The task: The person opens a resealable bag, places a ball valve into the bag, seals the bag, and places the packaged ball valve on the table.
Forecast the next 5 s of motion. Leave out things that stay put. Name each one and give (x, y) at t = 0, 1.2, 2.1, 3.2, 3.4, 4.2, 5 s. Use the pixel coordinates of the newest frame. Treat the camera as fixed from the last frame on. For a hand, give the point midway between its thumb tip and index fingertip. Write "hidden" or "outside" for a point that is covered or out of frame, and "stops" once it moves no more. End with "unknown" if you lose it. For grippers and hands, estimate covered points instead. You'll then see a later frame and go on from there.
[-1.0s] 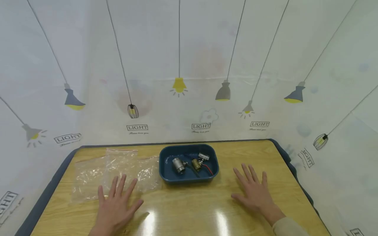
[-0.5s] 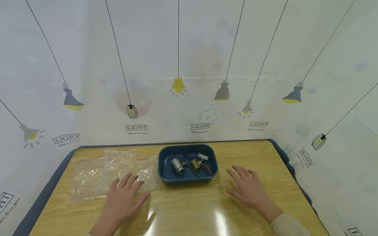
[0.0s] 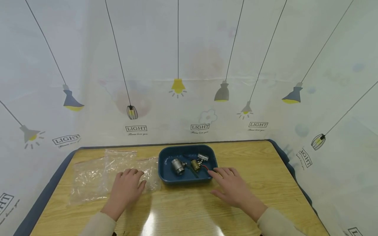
clear resealable plastic bag: (148, 174) (147, 176) (147, 175) (144, 183) (145, 185) (157, 198) (178, 202)
left hand: (147, 174) (143, 159) (143, 158) (144, 170) (146, 173) (164, 185) (179, 188)
right hand: (209, 178) (188, 185) (184, 186) (183, 182) (183, 182) (182, 183) (185, 190)

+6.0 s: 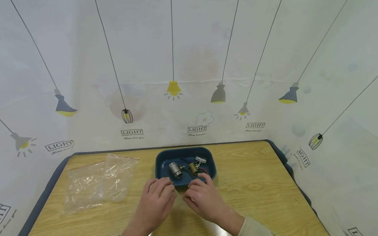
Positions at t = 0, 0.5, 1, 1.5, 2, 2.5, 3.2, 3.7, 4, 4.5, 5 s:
clear resealable plastic bag: (177, 207) (176, 210) (176, 210) (176, 211) (176, 216) (177, 213) (177, 210) (177, 209) stops

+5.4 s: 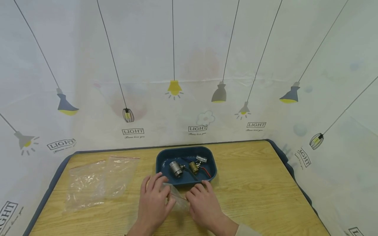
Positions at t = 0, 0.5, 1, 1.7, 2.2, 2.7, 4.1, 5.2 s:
left hand: (170, 193) (170, 193) (170, 195) (178, 200) (177, 202) (168, 206) (168, 202) (168, 199)
right hand: (191, 196) (193, 196) (183, 198) (185, 197) (184, 197) (192, 196) (189, 196) (200, 168)

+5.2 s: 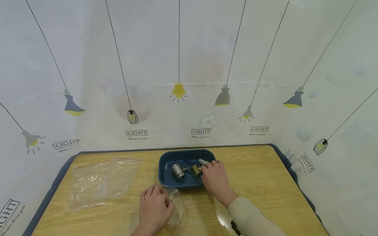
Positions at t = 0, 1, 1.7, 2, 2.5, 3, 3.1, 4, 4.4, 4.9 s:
brass ball valve with red handle: (197, 170) (195, 169) (194, 169) (192, 168) (192, 168) (192, 168) (192, 168) (190, 172) (187, 183) (183, 196)
right hand: (203, 171) (197, 170) (196, 171) (195, 169) (193, 168) (193, 167) (193, 167) (190, 170) (188, 179) (184, 192)

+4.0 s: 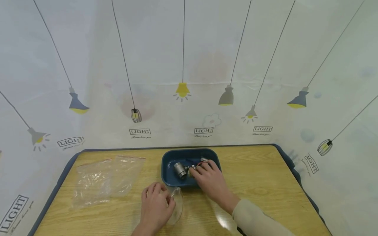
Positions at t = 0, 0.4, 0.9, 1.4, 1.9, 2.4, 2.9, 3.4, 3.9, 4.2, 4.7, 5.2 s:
clear resealable plastic bag: (173, 206) (173, 206) (174, 206) (171, 206) (166, 207) (165, 207) (166, 206) (171, 205) (173, 203) stops
brass ball valve with red handle: (193, 171) (190, 182) (186, 195) (183, 198) (182, 198) (181, 198) (179, 199) (178, 202) (176, 203) (175, 205) (174, 205) (177, 206)
left hand: (172, 198) (172, 197) (175, 195) (177, 194) (178, 193) (178, 192) (178, 191) (176, 191) (176, 189) (175, 187) (174, 186) (171, 189)
right hand: (193, 169) (191, 178) (186, 191) (187, 195) (183, 198) (181, 197) (181, 198) (180, 204) (181, 200) (180, 201) (180, 203) (182, 196)

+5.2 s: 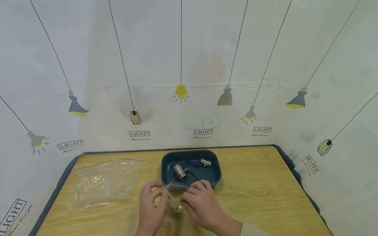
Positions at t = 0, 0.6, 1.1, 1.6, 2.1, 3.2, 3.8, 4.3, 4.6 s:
left hand: (170, 191) (165, 188) (167, 182) (168, 188) (168, 190) (174, 193) stops
right hand: (182, 198) (182, 198) (185, 195) (188, 194) (192, 192) (177, 192) (176, 195) stops

